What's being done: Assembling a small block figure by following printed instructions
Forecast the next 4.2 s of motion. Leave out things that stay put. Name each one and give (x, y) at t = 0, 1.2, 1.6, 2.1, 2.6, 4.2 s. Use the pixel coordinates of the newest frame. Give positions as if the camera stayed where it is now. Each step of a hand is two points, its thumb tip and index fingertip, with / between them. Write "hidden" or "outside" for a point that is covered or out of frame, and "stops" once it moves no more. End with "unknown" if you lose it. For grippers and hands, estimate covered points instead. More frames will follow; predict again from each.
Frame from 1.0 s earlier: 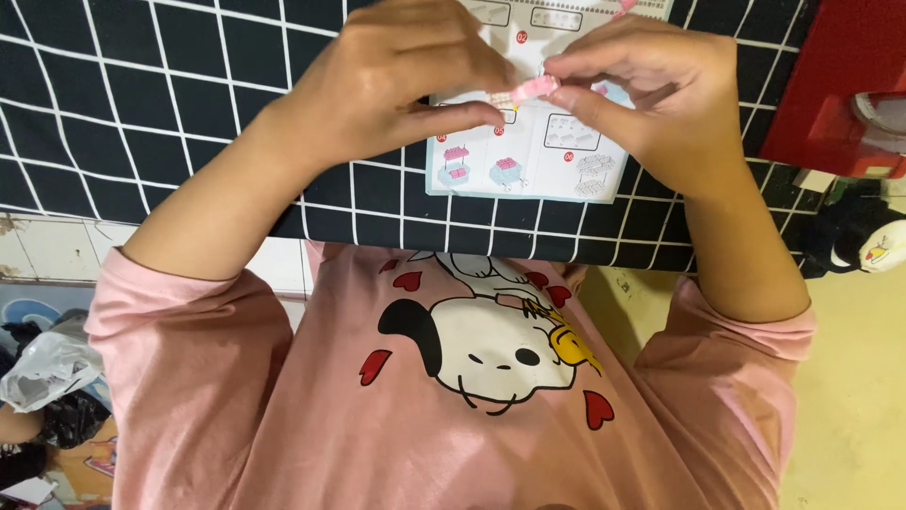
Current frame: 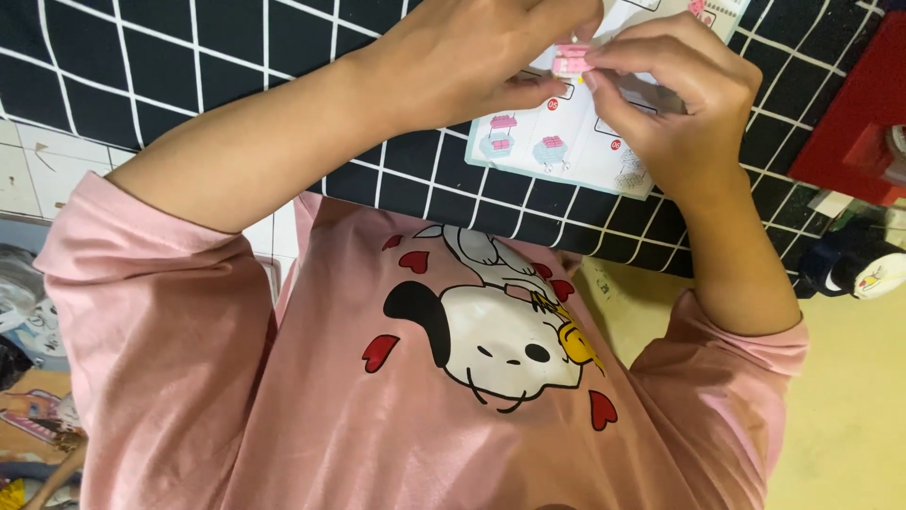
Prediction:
small pink and white block figure: (571, 61) (591, 48) (590, 51) (593, 69) (598, 83) hidden
left hand: (550, 83)/(567, 36) (561, 36)/(543, 49) (568, 54)/(559, 49) (582, 95)/(592, 53) (579, 97)/(601, 58) unknown
right hand: (583, 59)/(587, 53) (595, 47)/(598, 56) (602, 52)/(599, 49) (582, 82)/(615, 42) (582, 102)/(629, 63) (740, 20)/(738, 8)

